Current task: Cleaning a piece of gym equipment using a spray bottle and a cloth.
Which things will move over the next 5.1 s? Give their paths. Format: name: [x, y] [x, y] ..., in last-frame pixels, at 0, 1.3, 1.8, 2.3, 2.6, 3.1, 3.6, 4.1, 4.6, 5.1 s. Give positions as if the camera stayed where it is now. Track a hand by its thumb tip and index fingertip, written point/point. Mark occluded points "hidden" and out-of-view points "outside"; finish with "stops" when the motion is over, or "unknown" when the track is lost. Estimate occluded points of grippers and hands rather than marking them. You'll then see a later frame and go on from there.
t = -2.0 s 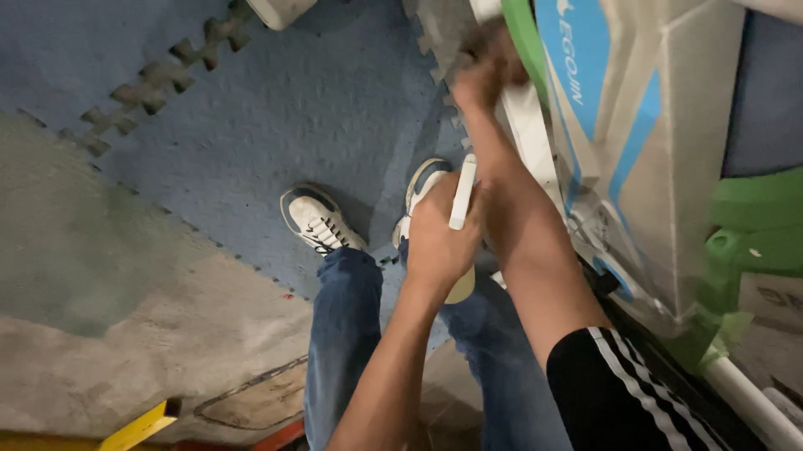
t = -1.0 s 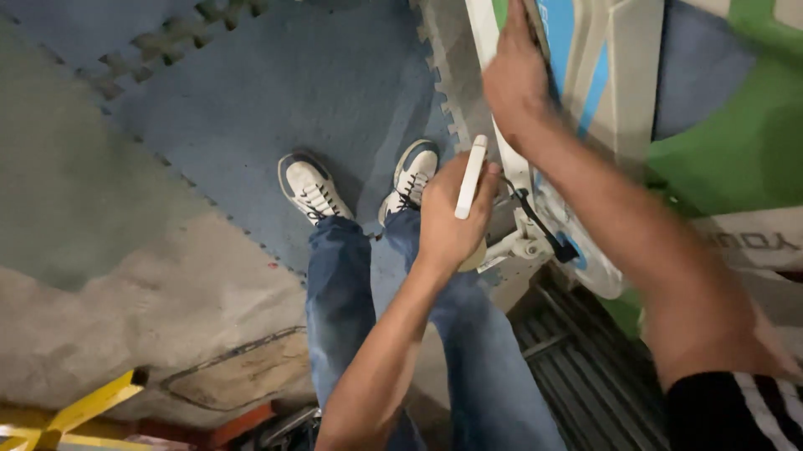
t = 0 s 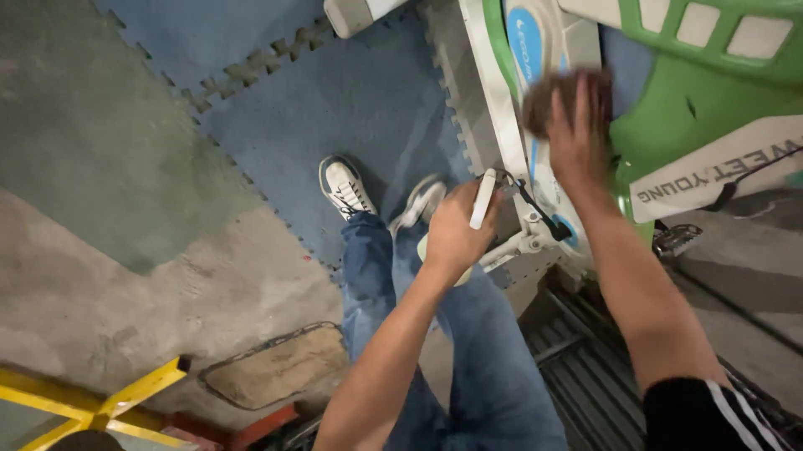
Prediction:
pale yellow spray bottle with white trigger: [462, 234] [502, 301] [474, 281] [469, 273] [473, 264] [459, 254] [470, 254] [465, 253] [471, 243] [457, 213]
brown cleaning cloth: [565, 103] [578, 197] [556, 182] [549, 193] [531, 132] [535, 144] [537, 164] [494, 183] [483, 203] [482, 227]
left hand: [499, 195]/[488, 190] [548, 275]/[531, 272] [510, 252]/[499, 246] [502, 244]/[492, 239] [505, 234]/[497, 230] [489, 222]/[482, 215] [503, 225]/[493, 222] [489, 230]/[482, 224] [496, 217]/[486, 218] [480, 197]/[476, 193]
right hand: [557, 125]/[558, 92] [558, 203]/[557, 179] [546, 191]/[545, 164] [537, 199]/[533, 180] [506, 142]/[506, 127] [517, 146]/[519, 135] [518, 173]/[517, 155] [487, 195]/[497, 179] [472, 226]/[470, 208] [485, 236]/[484, 231]

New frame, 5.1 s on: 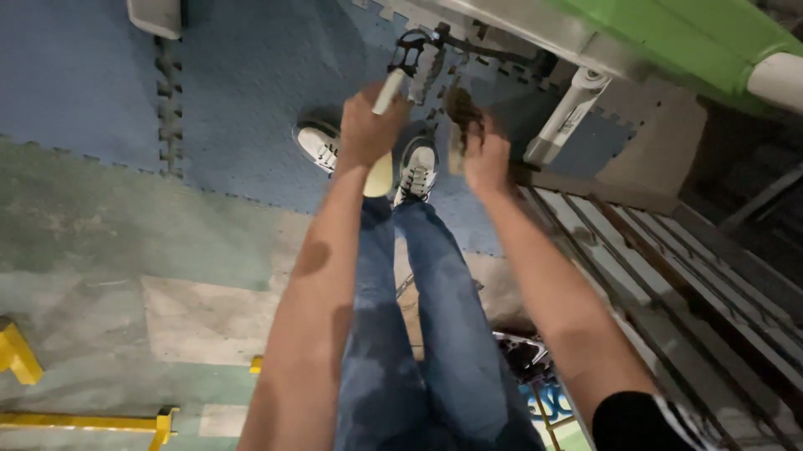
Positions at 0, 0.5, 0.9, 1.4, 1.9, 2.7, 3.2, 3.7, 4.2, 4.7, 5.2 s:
pale yellow spray bottle with white trigger: [380, 140] [382, 128] [368, 129] [371, 141] [385, 144] [379, 126] [353, 139] [376, 151] [397, 157] [403, 177] [394, 165]
brown cleaning cloth: [462, 119] [415, 79] [428, 83] [430, 92] [435, 89] [434, 87] [469, 120] [441, 79] [472, 68] [473, 75] [463, 99]
black exercise bike pedal with strap: [418, 61] [415, 59] [403, 58] [403, 60] [403, 60] [409, 71] [416, 77] [422, 69] [441, 70] [433, 76] [427, 77]
left hand: [396, 100]/[393, 97] [386, 76]/[399, 67] [390, 82]/[385, 79] [404, 121]/[409, 90] [419, 119]/[415, 81] [389, 84]/[395, 85] [384, 109]/[380, 97] [412, 117]/[412, 94] [419, 132]/[423, 91] [427, 156]/[441, 112] [439, 160]/[436, 124]
right hand: [468, 129]/[475, 119] [413, 120]/[415, 80] [428, 111]/[439, 72] [424, 109]/[436, 80] [420, 115]/[436, 90] [428, 122]/[420, 87] [464, 134]/[471, 112] [435, 100]/[443, 70] [442, 108]/[440, 68] [475, 108]/[457, 75] [454, 143]/[443, 120]

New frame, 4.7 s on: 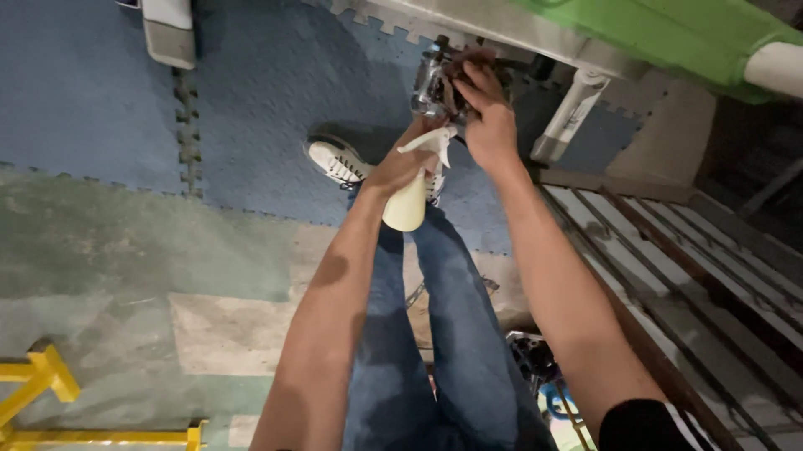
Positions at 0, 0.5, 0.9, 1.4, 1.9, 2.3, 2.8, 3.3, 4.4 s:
pale yellow spray bottle with white trigger: [412, 183] [402, 172] [407, 180] [401, 183] [410, 187] [412, 176] [399, 158] [399, 158] [391, 168]
brown cleaning cloth: [474, 80] [465, 104] [461, 94] [453, 94] [464, 88] [468, 102] [455, 103] [464, 100] [446, 80]
black exercise bike pedal with strap: [435, 84] [428, 89] [426, 95] [425, 97] [421, 97] [427, 97] [426, 91] [434, 87] [441, 76]
left hand: [434, 161]/[445, 118] [446, 164]/[441, 129] [454, 174]/[455, 115] [445, 173]/[443, 111] [453, 173]/[448, 122] [430, 154]/[416, 113] [414, 128]/[406, 89] [421, 131]/[382, 79] [416, 143]/[378, 83]
right hand: [478, 112]/[458, 82] [460, 147]/[447, 126] [461, 109]/[457, 82] [466, 100]/[464, 84] [449, 95]/[451, 68] [474, 116]/[471, 97] [445, 99]/[450, 72] [454, 100]/[453, 86] [478, 77]/[469, 59]

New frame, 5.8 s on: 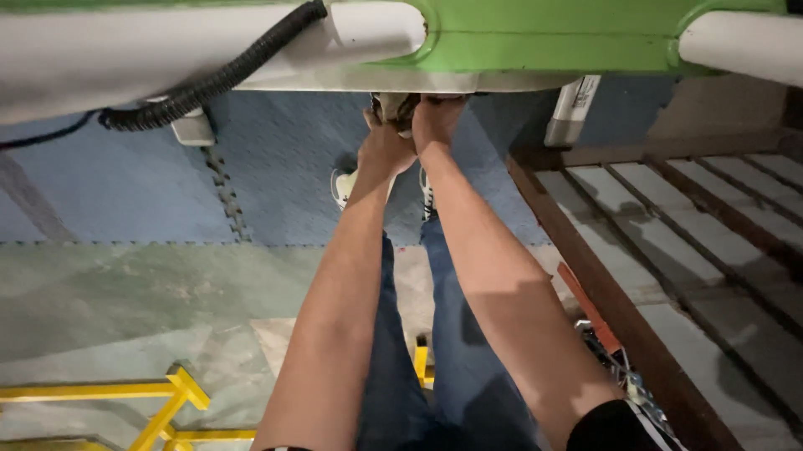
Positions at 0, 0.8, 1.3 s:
pale yellow spray bottle with white trigger: [381, 169] [372, 191] [303, 223]
brown cleaning cloth: [408, 108] [489, 103] [447, 85]
black exercise bike pedal with strap: [389, 108] [413, 172] [413, 172]
left hand: [422, 129]/[389, 96] [400, 163]/[385, 106] [324, 193]/[318, 137]
right hand: [423, 81]/[435, 75] [510, 92]/[533, 94] [418, 77]/[424, 76]

